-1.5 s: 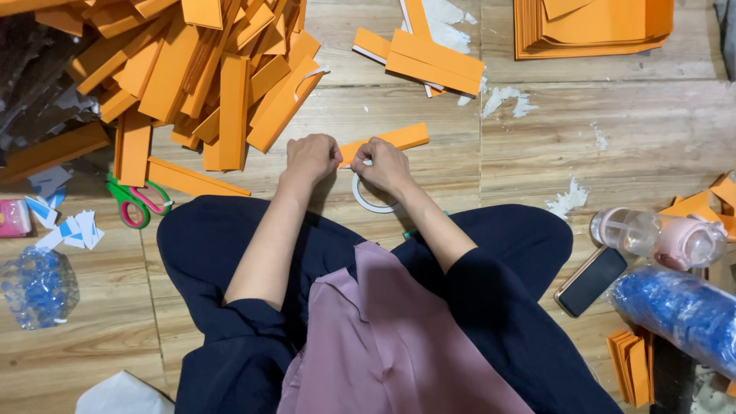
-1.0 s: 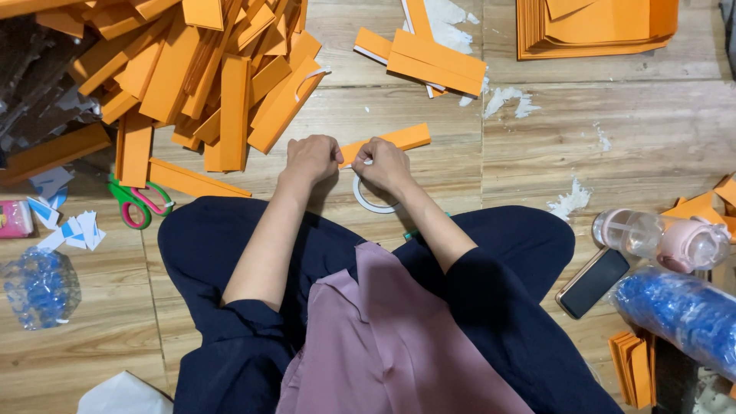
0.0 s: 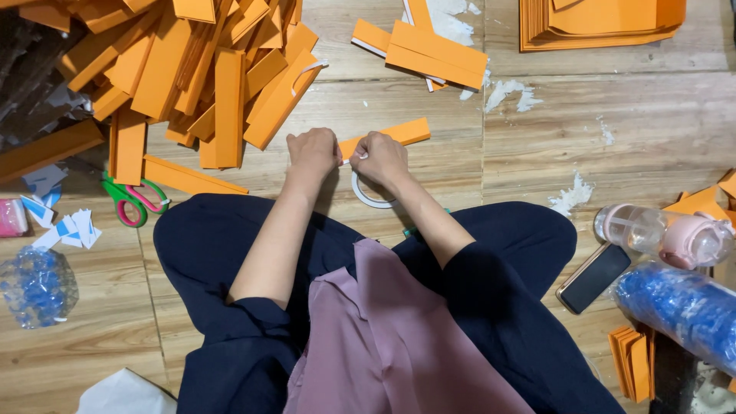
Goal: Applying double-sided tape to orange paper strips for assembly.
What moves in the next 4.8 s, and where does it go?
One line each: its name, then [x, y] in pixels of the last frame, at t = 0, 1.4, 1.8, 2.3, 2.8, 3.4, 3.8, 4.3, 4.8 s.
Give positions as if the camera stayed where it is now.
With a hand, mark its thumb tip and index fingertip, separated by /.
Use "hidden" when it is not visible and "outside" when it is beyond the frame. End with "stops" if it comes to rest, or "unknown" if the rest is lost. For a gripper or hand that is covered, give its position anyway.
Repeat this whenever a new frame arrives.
white double-sided tape roll: [375, 184] [463, 156] [462, 157] [460, 157] [439, 174] [440, 175] [456, 157] [469, 203] [428, 222]
folded orange paper strip: [384, 137] [382, 135] [381, 135] [382, 135] [349, 160] [353, 160] [349, 158] [332, 156] [343, 160]
left hand: [336, 156]/[336, 158] [324, 154]/[327, 147] [324, 155]/[327, 148] [323, 152]/[327, 146] [412, 186]/[411, 139] [414, 197]/[402, 150] [412, 202]/[402, 154] [367, 175]/[363, 166] [369, 193]/[379, 189]
right hand: [355, 159]/[360, 163] [437, 128]/[441, 127] [438, 127]/[441, 127] [437, 127]/[440, 127] [408, 145]/[411, 144] [408, 152]/[412, 153] [403, 151]/[403, 146] [443, 135]/[473, 127] [395, 180]/[395, 171]

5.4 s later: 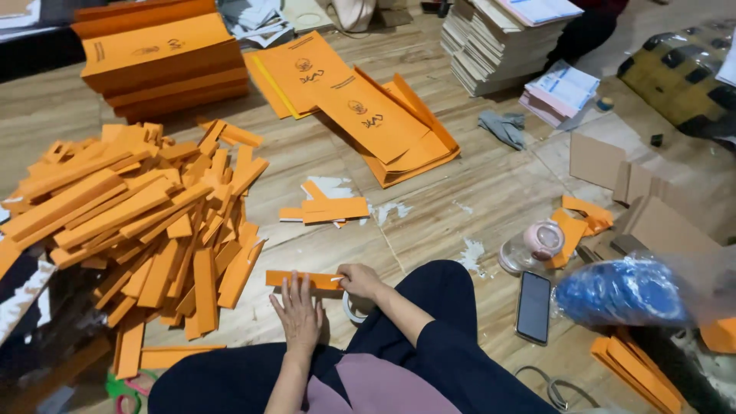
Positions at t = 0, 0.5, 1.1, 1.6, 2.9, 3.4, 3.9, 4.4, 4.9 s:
white double-sided tape roll: [360, 305] [362, 304] [359, 297] [375, 279] [398, 251] stops
folded orange paper strip: [305, 281] [308, 289] [333, 206] stops
folded orange paper strip: [239, 274] [239, 274] [239, 274] [239, 274] [310, 277] [298, 295] [304, 273] [310, 271] [306, 283]
curled white tape scrap: [255, 246] [255, 246] [255, 246] [255, 246] [317, 257] [276, 297] [174, 333] stops
left hand: [318, 302]/[306, 274] [307, 305]/[287, 280] [310, 306]/[285, 279] [312, 310]/[288, 281] [309, 300]/[301, 292] [272, 289]/[272, 286] [296, 293]/[287, 274] [299, 295]/[296, 277] [271, 289]/[269, 289]
right hand: [342, 280]/[339, 280] [341, 285]/[340, 283] [334, 267]/[335, 264] [343, 285]/[348, 274] [310, 288]/[311, 291] [300, 302]/[304, 305] [301, 289]/[301, 290] stops

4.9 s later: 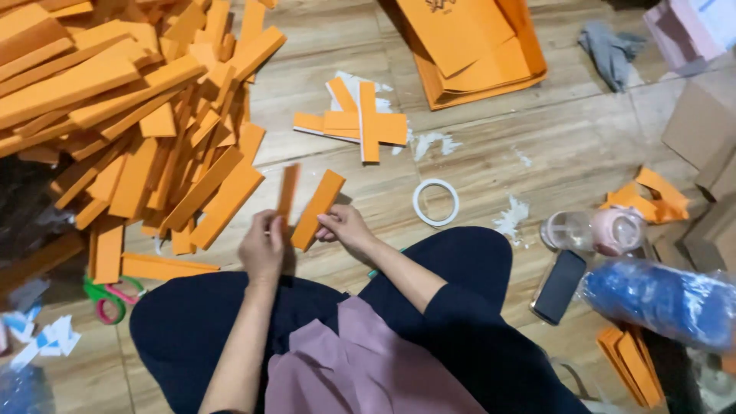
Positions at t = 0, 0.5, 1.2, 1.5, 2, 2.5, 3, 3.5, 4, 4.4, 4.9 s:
folded orange paper strip: [317, 209] [328, 201] [319, 215] [319, 214] [327, 204] [317, 214] [306, 194] [308, 193] [307, 202] stops
folded orange paper strip: [286, 198] [182, 224] [182, 224] [182, 224] [182, 224] [182, 224] [182, 224] [182, 224] [182, 224] [182, 224] hidden
folded orange paper strip: hidden hidden [280, 197] [157, 202] [165, 203] stops
folded orange paper strip: hidden hidden hidden hidden hidden [200, 184] [222, 195] stops
left hand: [278, 216]/[275, 215] [311, 232]/[300, 211] [272, 216]/[269, 217] [246, 217]/[216, 206] [315, 234]/[308, 213] [219, 213]/[178, 207] [338, 258]/[324, 217] [335, 254]/[320, 217] [331, 253]/[308, 214] [335, 258]/[293, 225] [330, 260]/[280, 231]
right hand: [318, 215]/[317, 218] [323, 215]/[322, 216] [320, 219]/[320, 222] [320, 219]/[319, 221] [317, 220]/[316, 222] [319, 218]/[318, 223] [336, 213]/[339, 218] [322, 219]/[309, 200] [312, 247]/[310, 211] [327, 237]/[339, 193] [396, 178]/[393, 165]

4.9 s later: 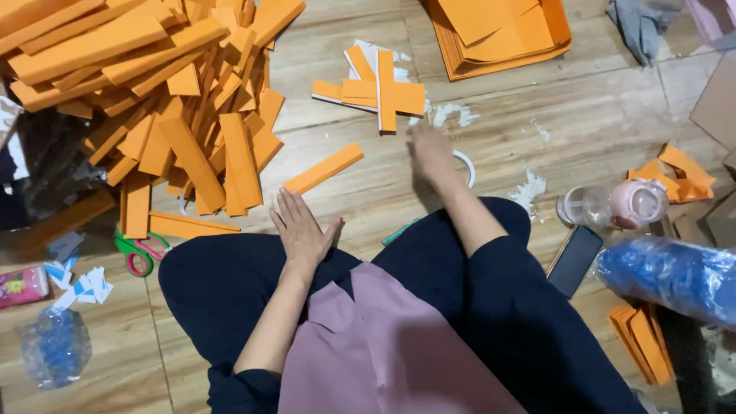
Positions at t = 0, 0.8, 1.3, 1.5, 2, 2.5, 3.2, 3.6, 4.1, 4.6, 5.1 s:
white double-sided tape roll: [454, 171] [337, 176] [354, 212] [362, 214] [330, 203] [317, 210] [317, 211] [319, 211] [320, 210] [327, 207] [366, 186]
left hand: [343, 224]/[294, 193] [340, 198]/[338, 189] [343, 213]/[346, 209] [317, 199]/[312, 190] [291, 191]/[289, 186] [286, 189]/[289, 186] [289, 191]/[291, 186] [289, 190]/[291, 185] [291, 195]/[291, 186] [295, 194]/[294, 188] [281, 183]/[289, 185]
right hand: [410, 147]/[407, 133] [349, 189]/[354, 189] [347, 199]/[334, 195] [341, 184]/[345, 194] [308, 188]/[311, 185] [297, 188]/[301, 188] [298, 189]/[303, 188] [299, 188]/[303, 188] [299, 188]/[303, 188] [299, 191]/[303, 188] [332, 172]/[337, 172]

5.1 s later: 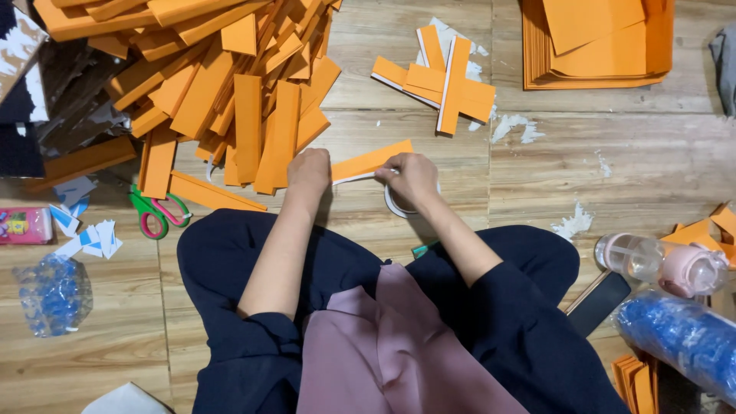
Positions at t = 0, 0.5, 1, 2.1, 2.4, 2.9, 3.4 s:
white double-sided tape roll: [409, 192] [431, 184] [441, 182] [440, 182] [440, 182] [439, 186] [440, 195]
left hand: [317, 168]/[324, 170] [322, 180]/[323, 172] [325, 182]/[324, 173] [322, 182]/[325, 172] [323, 182]/[324, 172] [323, 183]/[322, 173] [415, 222]/[420, 177]
right hand: [379, 171]/[383, 172] [401, 164]/[406, 164] [413, 160]/[417, 157] [415, 155]/[416, 153] [417, 155]/[417, 154] [416, 153]/[418, 157] [420, 167]/[418, 170]

